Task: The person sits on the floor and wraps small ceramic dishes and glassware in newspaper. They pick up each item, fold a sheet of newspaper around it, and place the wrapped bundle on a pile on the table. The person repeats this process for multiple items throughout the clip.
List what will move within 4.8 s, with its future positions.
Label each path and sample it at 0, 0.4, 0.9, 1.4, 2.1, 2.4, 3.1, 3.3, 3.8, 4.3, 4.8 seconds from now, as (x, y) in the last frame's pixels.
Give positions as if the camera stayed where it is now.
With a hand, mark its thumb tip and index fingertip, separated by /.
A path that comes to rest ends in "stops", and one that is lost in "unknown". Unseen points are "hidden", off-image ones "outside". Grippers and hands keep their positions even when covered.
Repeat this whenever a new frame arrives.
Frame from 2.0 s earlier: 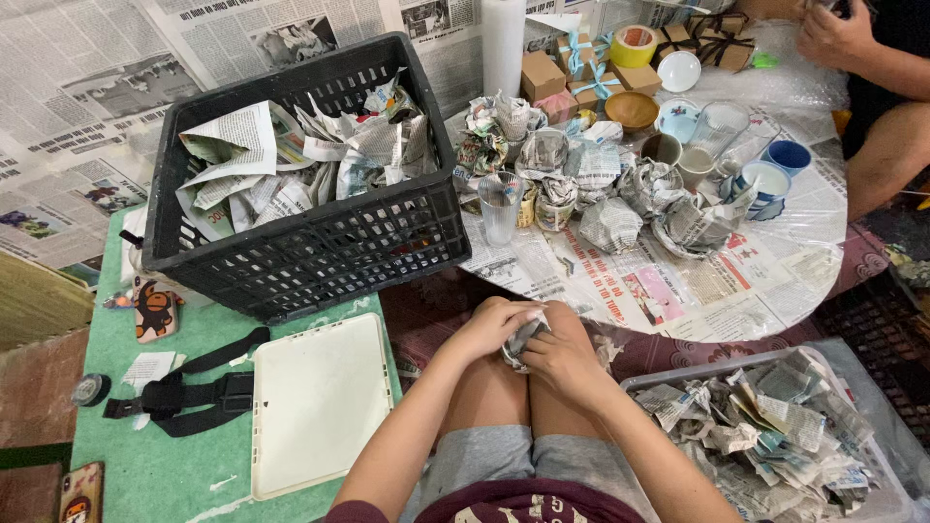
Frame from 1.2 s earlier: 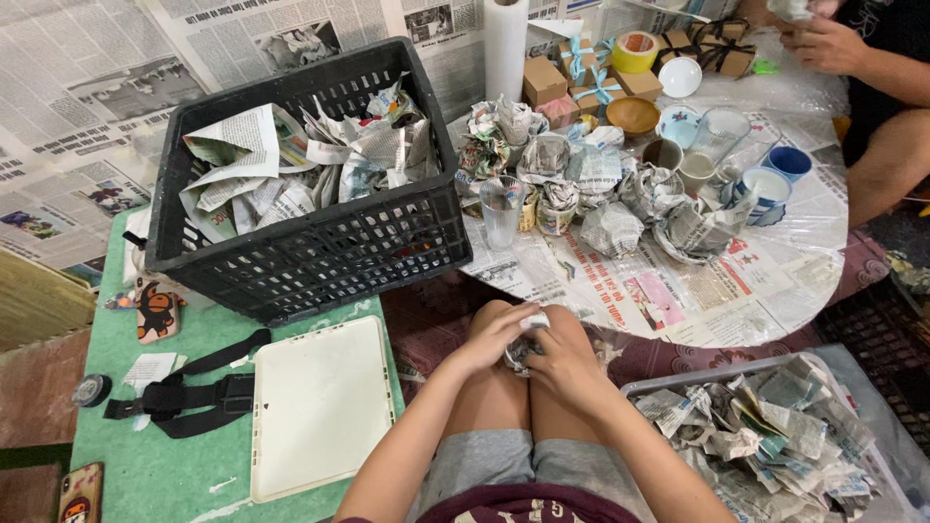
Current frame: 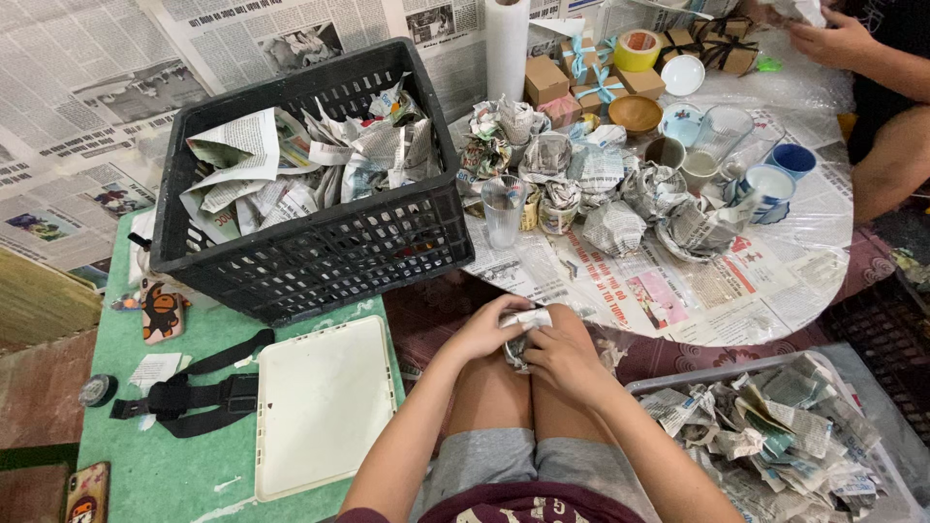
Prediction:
small newspaper-wrapped bundle: (523, 337) (531, 333) (526, 341) (524, 343) (528, 339) (521, 347) (547, 343) (547, 349) (559, 344) (565, 334) (581, 322)
left hand: (525, 325)/(532, 301) (528, 318)/(544, 298) (536, 320)/(538, 308) (529, 321)/(537, 309) (522, 332)/(529, 324) (513, 327)/(519, 328) (520, 316)/(534, 318) (528, 316)/(532, 323) (545, 313)/(545, 315) (556, 303)/(549, 318) (573, 303)/(561, 315)
right hand: (530, 372)/(531, 364) (531, 370)/(525, 357) (534, 372)/(524, 365) (537, 376)/(531, 369) (522, 368)/(523, 363) (538, 350)/(538, 350) (564, 318)/(559, 340) (562, 320)/(552, 331) (571, 316)/(573, 333) (579, 302)/(584, 319) (591, 299)/(591, 308)

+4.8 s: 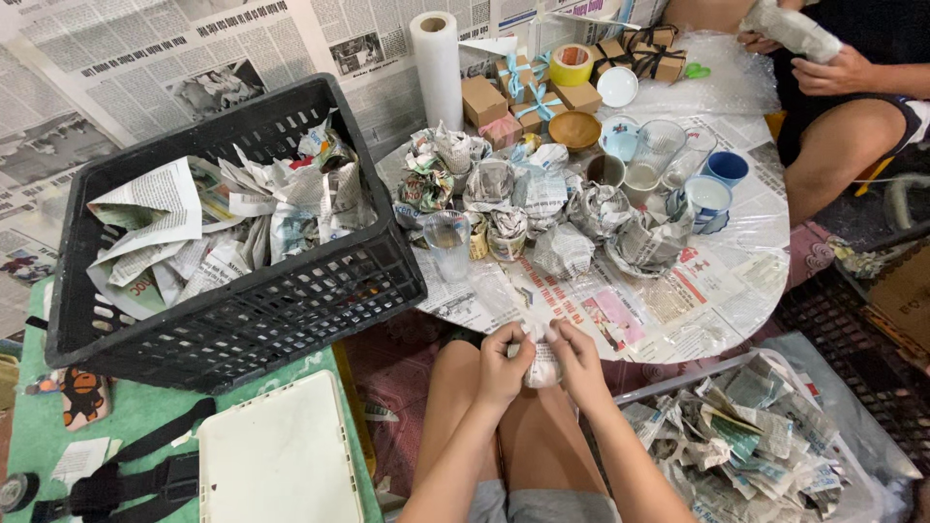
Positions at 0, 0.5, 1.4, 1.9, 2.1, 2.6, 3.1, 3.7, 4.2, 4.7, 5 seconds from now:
small newspaper-wrapped bundle: (541, 359) (550, 355) (572, 351) (576, 320) (589, 296) (604, 296) (598, 279) stops
left hand: (531, 339)/(520, 353) (547, 332)/(534, 344) (572, 329)/(558, 335) (567, 315)/(562, 292) (570, 310)/(567, 292) (576, 311)/(577, 301) (581, 308)/(581, 299) (589, 307)/(581, 296) (565, 283)/(565, 255) (551, 266)/(553, 245) (555, 268)/(557, 249)
right hand: (548, 334)/(550, 343) (558, 328)/(566, 342) (583, 326)/(581, 332) (587, 320)/(597, 330) (578, 311)/(589, 316) (589, 321)/(596, 311) (587, 310)/(595, 282) (597, 307)/(599, 289) (590, 185)/(589, 169) (594, 181)/(595, 184) (588, 169)/(584, 169)

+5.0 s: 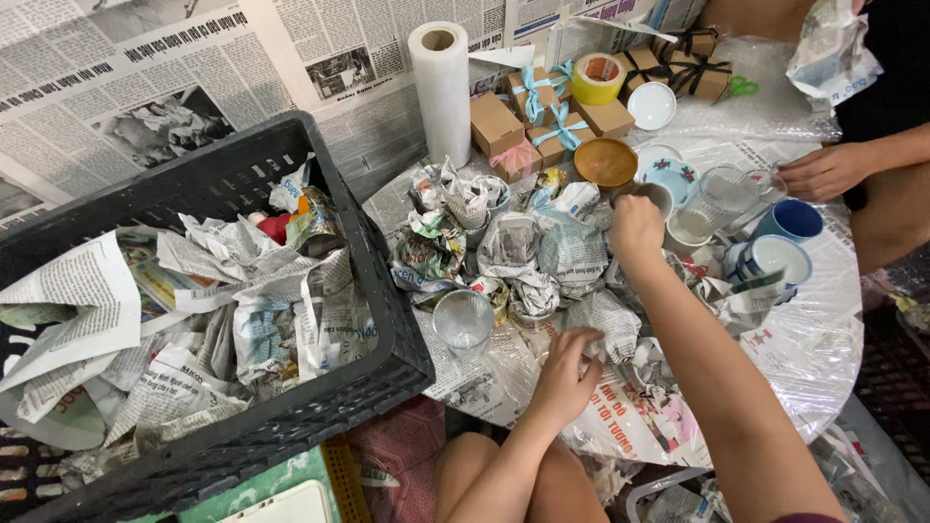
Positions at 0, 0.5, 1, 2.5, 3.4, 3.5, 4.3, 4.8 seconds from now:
brown ceramic cup: (648, 203) (593, 308) (572, 383) (553, 374) stops
newspaper sheet with blue panel: hidden hidden hidden hidden (274, 273) (248, 263) (242, 217) (278, 263)
left hand: (599, 360)/(601, 335) (578, 364)/(527, 322) (579, 394)/(548, 349) (444, 461)/(443, 416) (238, 315)/(242, 313) (209, 288)/(205, 289) (171, 257)/(183, 282) (229, 288)/(236, 277)
right hand: (627, 216)/(621, 214) (624, 322)/(615, 303) (555, 416)/(603, 353) (565, 377)/(605, 320) (334, 292)/(343, 258) (301, 278)/(307, 228) (311, 216)/(314, 190) (294, 227)/(303, 197)

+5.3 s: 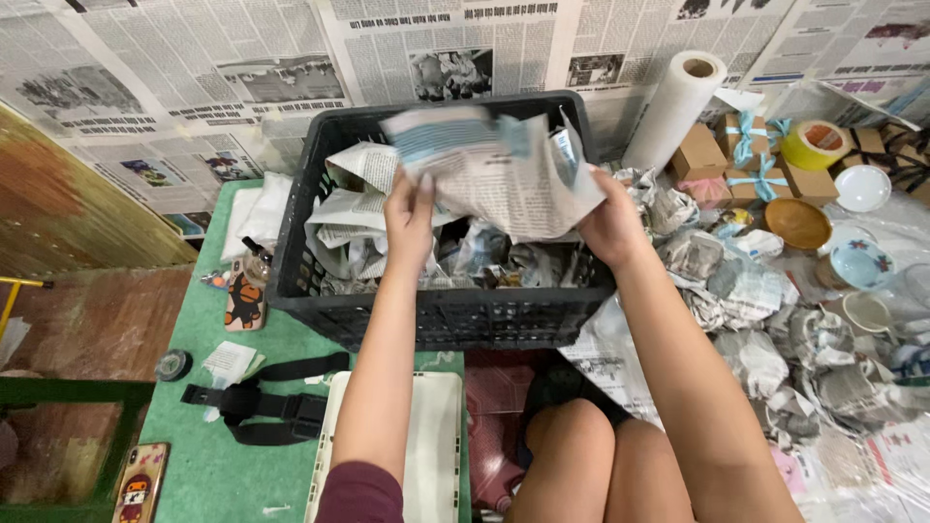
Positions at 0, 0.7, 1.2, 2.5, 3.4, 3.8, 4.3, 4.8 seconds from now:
brown ceramic cup: (708, 386) (708, 386) (708, 386) (708, 386) (709, 384) (779, 409) (703, 515) (655, 521)
newspaper sheet with blue panel: (494, 171) (663, 433) (672, 474) (649, 476) (633, 498) (633, 491) (612, 483) (594, 486)
left hand: (429, 176)/(440, 169) (575, 426)/(581, 419) (641, 492)/(628, 481) outside/(658, 455) outside/(710, 480) outside/(706, 483) outside/(687, 457) (586, 467)/(547, 412)
right hand: (592, 167)/(566, 158) (772, 440)/(757, 435) (779, 498)/(764, 484) (728, 512)/(723, 495) (685, 388)/(715, 360) (747, 405)/(774, 410) (717, 491)/(718, 459) (645, 484)/(667, 451)

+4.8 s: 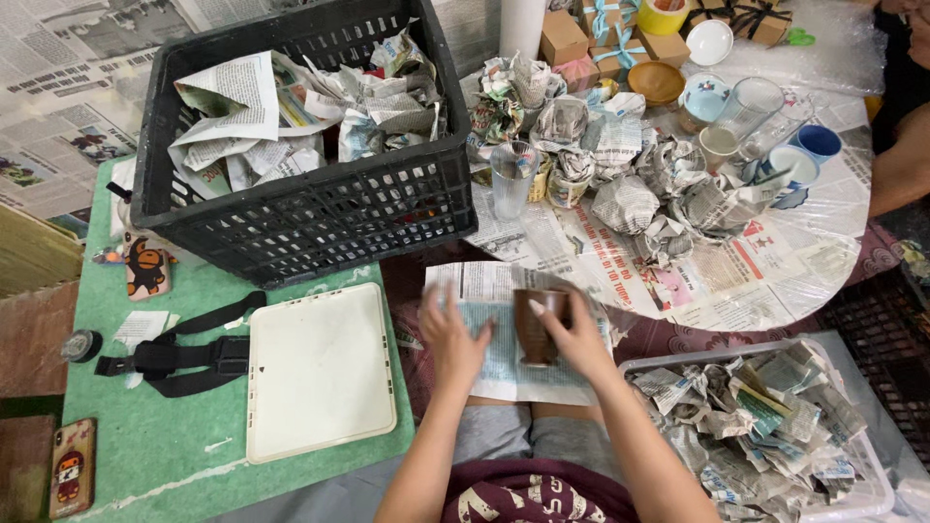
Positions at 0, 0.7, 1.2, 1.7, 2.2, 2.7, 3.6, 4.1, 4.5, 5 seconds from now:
brown ceramic cup: (539, 325) (533, 330) (555, 330) (555, 325) (578, 342) hidden hidden hidden hidden hidden
newspaper sheet with blue panel: (504, 334) (509, 332) (538, 333) (542, 338) (548, 349) (550, 346) (555, 347) stops
left hand: (496, 322)/(451, 282) (481, 319)/(477, 319) (539, 334)/(539, 317) (533, 347)/(530, 311) (544, 325)/(524, 298) (553, 325)/(535, 282) (545, 369)/(558, 324) (536, 347)/(558, 325) (558, 339)/(561, 322) (558, 337)/(551, 324)
right hand: (537, 310)/(556, 286) (518, 323)/(558, 303) (563, 306)/(561, 292) (537, 318)/(543, 306) (558, 333)/(566, 331) (582, 339)/(585, 340) (590, 329)/(586, 335) (593, 326)/(587, 330) (589, 329)/(585, 334) (602, 329)/(596, 326)

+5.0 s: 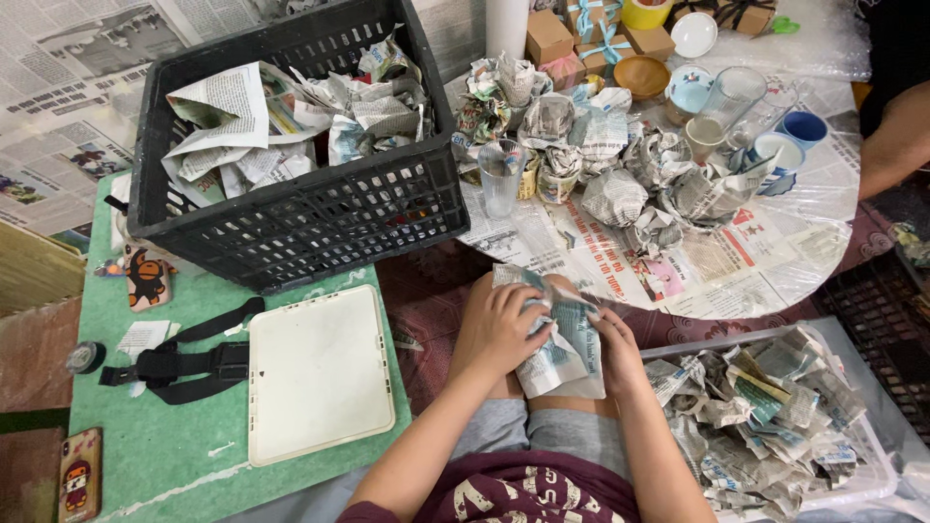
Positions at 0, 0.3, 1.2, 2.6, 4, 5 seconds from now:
newspaper sheet with blue panel: (554, 334) (557, 336) (527, 325) (527, 330) stops
left hand: (550, 329)/(543, 316) (552, 340)/(544, 324) (527, 324)/(519, 280) (512, 318)/(495, 292) (539, 339)/(538, 319) (523, 338)/(524, 327)
right hand: (595, 320)/(589, 317) (598, 319)/(591, 318) (536, 361)/(544, 322) (559, 336)/(578, 313) (557, 334)/(556, 318) (547, 341)/(539, 315)

